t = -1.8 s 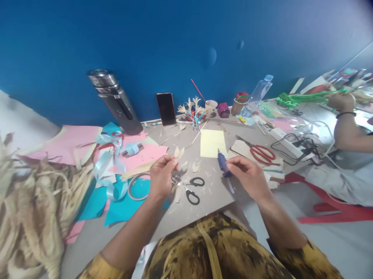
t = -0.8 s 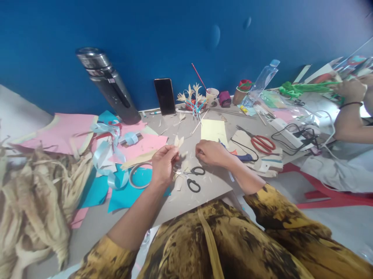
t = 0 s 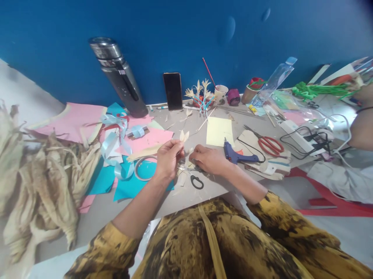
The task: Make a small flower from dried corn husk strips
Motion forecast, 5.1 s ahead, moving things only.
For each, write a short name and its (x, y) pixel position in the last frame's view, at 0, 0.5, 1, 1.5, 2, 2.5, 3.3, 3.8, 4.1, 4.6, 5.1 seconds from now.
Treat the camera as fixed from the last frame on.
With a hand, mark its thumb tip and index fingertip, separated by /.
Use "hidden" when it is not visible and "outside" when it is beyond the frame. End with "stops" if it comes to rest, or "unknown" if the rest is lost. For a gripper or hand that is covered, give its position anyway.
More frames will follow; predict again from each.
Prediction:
small corn husk flower: (184, 137) (184, 132) (187, 132) (190, 131) (203, 135) (200, 141) stops
cut corn husk petal piece: (190, 159) (198, 141) (198, 141) (205, 136) (226, 141) (239, 142) (215, 143) (203, 136) (201, 132) (190, 136) (177, 135)
left hand: (185, 144)/(182, 146) (184, 141)/(180, 147) (186, 143)/(183, 146) (187, 144)/(182, 146) (192, 143)/(187, 144) (189, 137)/(190, 139) (174, 116)/(178, 124) unknown
right hand: (196, 160)/(191, 160) (200, 145)/(203, 148) (199, 145)/(201, 148) (207, 139)/(205, 142) (225, 145)/(223, 149) (236, 146)/(232, 149) (214, 149)/(213, 151) (202, 142)/(202, 145) (201, 136)/(200, 141) (199, 139)/(196, 142) (199, 136)/(193, 137)

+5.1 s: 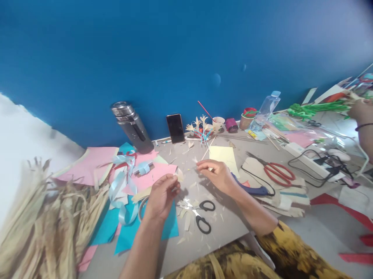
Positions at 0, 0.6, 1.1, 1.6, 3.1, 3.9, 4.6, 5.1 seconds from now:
blue hot glue gun: (240, 186) (238, 184) (242, 187) hidden (255, 187) (241, 182) (248, 184) (248, 184)
cut corn husk petal piece: (179, 176) (185, 172) (201, 174) (211, 166) (220, 169) (199, 166) (209, 193) (226, 183)
left hand: (179, 177)/(174, 180) (185, 176)/(181, 178) (202, 173)/(196, 177) (212, 168)/(207, 171) (220, 169)/(215, 173) (199, 168)/(195, 172) (207, 190)/(209, 196) (195, 188)/(195, 193)
right hand: (202, 171)/(196, 171) (249, 194)/(238, 186) (252, 193)/(241, 183) unknown

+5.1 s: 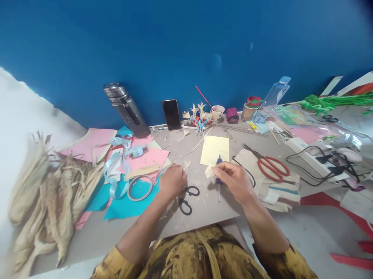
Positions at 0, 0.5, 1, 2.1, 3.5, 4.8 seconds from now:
small corn husk flower: (186, 166) (182, 167) (181, 166) (183, 173) (174, 170) (170, 168)
cut corn husk petal piece: (210, 171) (209, 173) (190, 163) (184, 165) hidden hidden
left hand: (182, 175)/(183, 178) (184, 167)/(180, 166) (179, 172)/(177, 173) (179, 173)/(179, 174) (177, 176)/(174, 173) (170, 173)/(171, 176)
right hand: (215, 169)/(215, 175) (214, 171)/(214, 177) (193, 162)/(195, 167) (188, 164)/(189, 169) (175, 178)/(178, 172) (177, 175)/(174, 177)

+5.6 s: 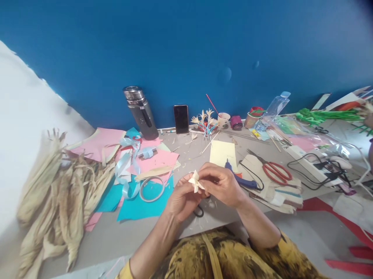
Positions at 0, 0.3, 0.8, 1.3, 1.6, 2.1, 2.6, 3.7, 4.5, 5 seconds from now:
small corn husk flower: (196, 182) (198, 182) (199, 180) (198, 178) (195, 171) (183, 169) (167, 159) (172, 159) (199, 164) (193, 165)
left hand: (199, 185)/(197, 185) (200, 186)/(198, 185) (203, 184)/(200, 184) (196, 176)/(193, 175) (193, 173)/(191, 173) (182, 170)/(183, 173) (166, 162)/(167, 167) (178, 163)/(177, 171) (194, 167)/(194, 172) (195, 171)/(197, 175)
right hand: (198, 181)/(195, 183) (200, 182)/(198, 184) (202, 178)/(202, 184) (201, 177)/(198, 178) (201, 173)/(193, 176) (199, 179)/(192, 179) (206, 191)/(202, 195) (202, 196)/(197, 200) (208, 176)/(204, 170) (202, 173)/(199, 173)

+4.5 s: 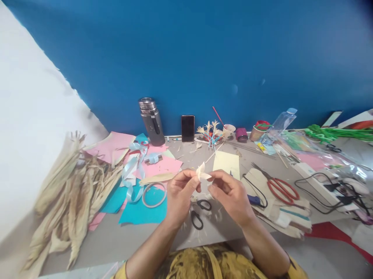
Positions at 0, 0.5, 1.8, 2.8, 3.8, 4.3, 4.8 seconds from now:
small corn husk flower: (202, 174) (196, 174) (202, 179) (196, 178) (190, 180) (196, 188) (199, 177)
left hand: (197, 176)/(197, 181) (197, 181)/(200, 185) (200, 182)/(198, 184) (194, 179)/(193, 183) (197, 187)/(196, 185) (200, 188)/(200, 185) (200, 184)/(200, 188)
right hand: (209, 187)/(206, 180) (204, 183)/(202, 182) (207, 179)/(204, 185) (196, 182)/(195, 181) (198, 187)/(201, 192) (200, 185)/(204, 194) (202, 183)/(205, 189)

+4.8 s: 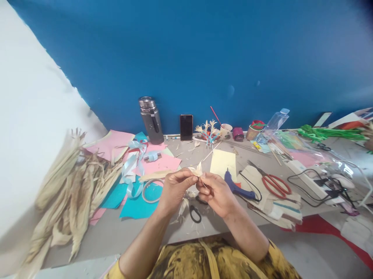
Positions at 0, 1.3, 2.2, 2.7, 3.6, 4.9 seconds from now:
small corn husk flower: (198, 172) (193, 182) (193, 183) (202, 175) (187, 178) (203, 191)
left hand: (199, 178)/(198, 182) (197, 186)/(196, 190) (195, 186)/(196, 186) (202, 179)/(198, 185) (197, 184)/(192, 184) (205, 193)/(204, 194)
right hand: (201, 177)/(203, 183) (199, 184)/(202, 189) (211, 190)/(210, 194) (213, 192)/(213, 197) (201, 194)/(201, 198) (207, 191)/(202, 188)

